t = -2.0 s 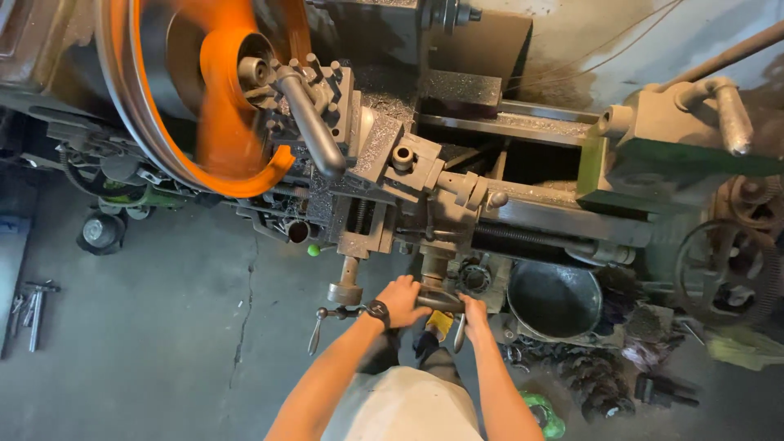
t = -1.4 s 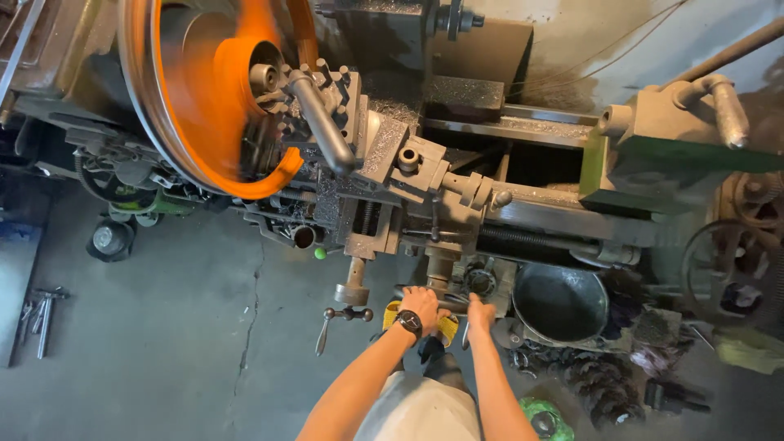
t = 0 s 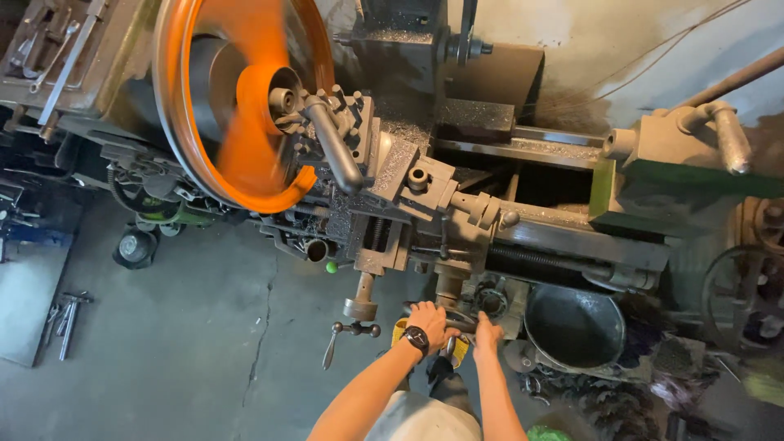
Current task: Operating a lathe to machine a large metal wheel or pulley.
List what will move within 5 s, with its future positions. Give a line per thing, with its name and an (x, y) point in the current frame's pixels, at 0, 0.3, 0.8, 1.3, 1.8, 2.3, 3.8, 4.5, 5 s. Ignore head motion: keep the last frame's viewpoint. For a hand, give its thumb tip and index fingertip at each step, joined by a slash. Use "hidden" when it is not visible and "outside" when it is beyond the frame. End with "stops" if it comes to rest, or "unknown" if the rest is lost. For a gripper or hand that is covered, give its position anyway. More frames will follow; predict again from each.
left hand: (459, 332)/(436, 315) (465, 336)/(443, 314) (394, 325)/(386, 305) (364, 339)/(361, 330) (361, 335)/(349, 331) (440, 310)/(440, 329) (426, 301)/(430, 307) (441, 306)/(444, 315) (434, 307)/(439, 314)
right hand: (481, 311)/(486, 318) (474, 314)/(478, 315) (481, 322)/(483, 324) (483, 325)/(484, 325) (469, 333)/(471, 333) (455, 324)/(471, 322) (452, 326)/(467, 326) (437, 322)/(461, 319) (462, 329)/(471, 319)

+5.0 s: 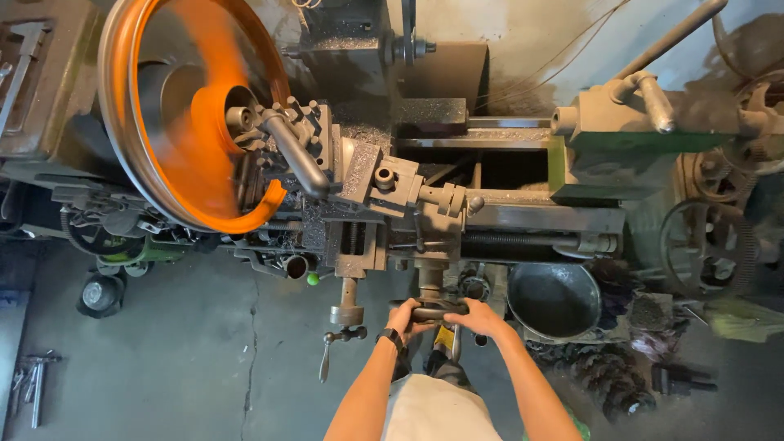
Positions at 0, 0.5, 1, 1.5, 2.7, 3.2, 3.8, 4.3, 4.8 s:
left hand: (416, 300)/(422, 307) (410, 298)/(417, 303) (431, 299)/(430, 307) (419, 300)/(422, 307) (421, 300)/(386, 308) (408, 301)/(399, 311) (411, 300)/(388, 315) (421, 300)/(423, 306) (411, 299)/(415, 301)
right hand: (446, 317)/(454, 306) (435, 318)/(453, 318) (427, 313)/(448, 312) (435, 318)/(447, 310) (423, 316)/(450, 306) (443, 320)/(455, 306) (427, 318)/(451, 308) (421, 315)/(445, 313) (448, 317)/(457, 315)

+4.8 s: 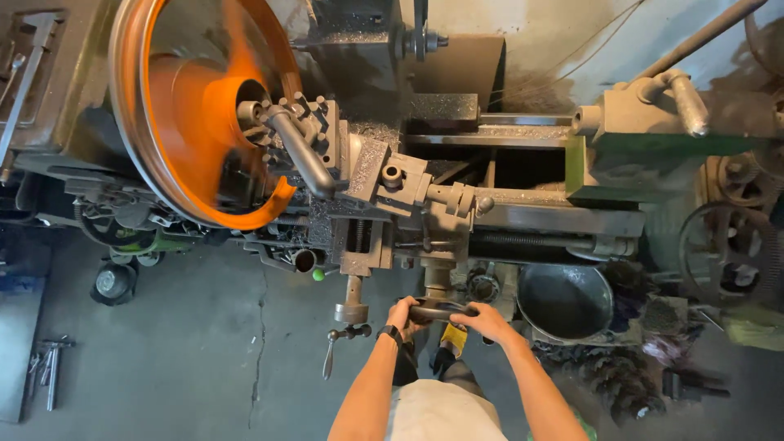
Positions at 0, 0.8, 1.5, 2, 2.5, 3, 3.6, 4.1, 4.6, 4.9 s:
left hand: (415, 299)/(419, 301) (429, 299)/(431, 304) (414, 299)/(416, 307) (428, 300)/(434, 308) (426, 300)/(427, 307) (414, 299)/(418, 304) (414, 295)/(422, 301) (428, 300)/(428, 305) (416, 299)/(420, 306) (412, 298)/(417, 302)
right hand: (453, 319)/(461, 316) (428, 315)/(450, 310) (449, 321)/(463, 312) (432, 318)/(452, 314) (422, 316)/(445, 314) (450, 319)/(457, 313) (435, 317)/(454, 311) (423, 314)/(444, 311) (450, 318)/(455, 303) (444, 319)/(459, 315)

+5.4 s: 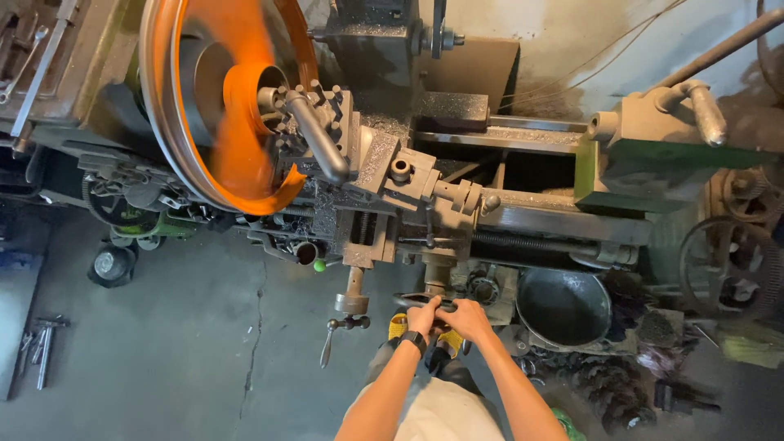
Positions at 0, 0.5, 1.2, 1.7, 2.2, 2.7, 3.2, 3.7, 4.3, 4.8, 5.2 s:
dark metal carriage handwheel: (432, 303) (435, 303) (437, 307) (436, 304) (436, 305) (438, 309) (437, 305) (437, 306) (438, 312) (440, 315) (443, 317)
left hand: (436, 296)/(438, 304) (428, 297)/(430, 306) (416, 292)/(422, 296) (439, 297)/(440, 303) (427, 296)/(430, 304) (420, 296)/(426, 300) (433, 297)/(431, 305) (425, 297)/(427, 304) (422, 299)/(423, 307) (448, 325)/(437, 322) (426, 319)/(416, 309)
right hand: (434, 312)/(454, 306) (425, 311)/(445, 311) (448, 315)/(459, 313) (436, 312)/(456, 307) (427, 312)/(446, 304) (443, 318)/(461, 312) (432, 314)/(461, 304) (424, 314)/(451, 310) (443, 329)/(471, 305) (459, 306)/(479, 311) (476, 310)/(476, 316)

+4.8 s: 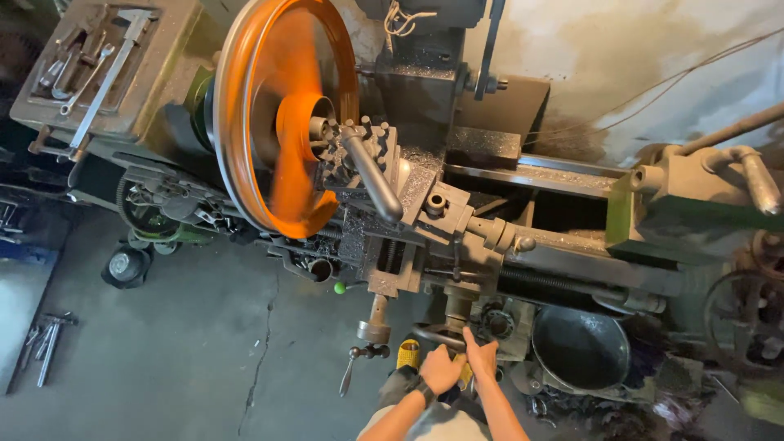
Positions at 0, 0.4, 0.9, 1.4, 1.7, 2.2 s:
left hand: (461, 350)/(449, 346) (439, 342)/(429, 331) (415, 336)/(409, 321) (375, 339)/(371, 331) (374, 337)/(377, 332) (368, 330)/(384, 333)
right hand: (471, 331)/(490, 338) (487, 336)/(487, 342) (475, 338)/(482, 342) (440, 344)/(475, 337) (435, 342)/(468, 340) (427, 340)/(462, 344)

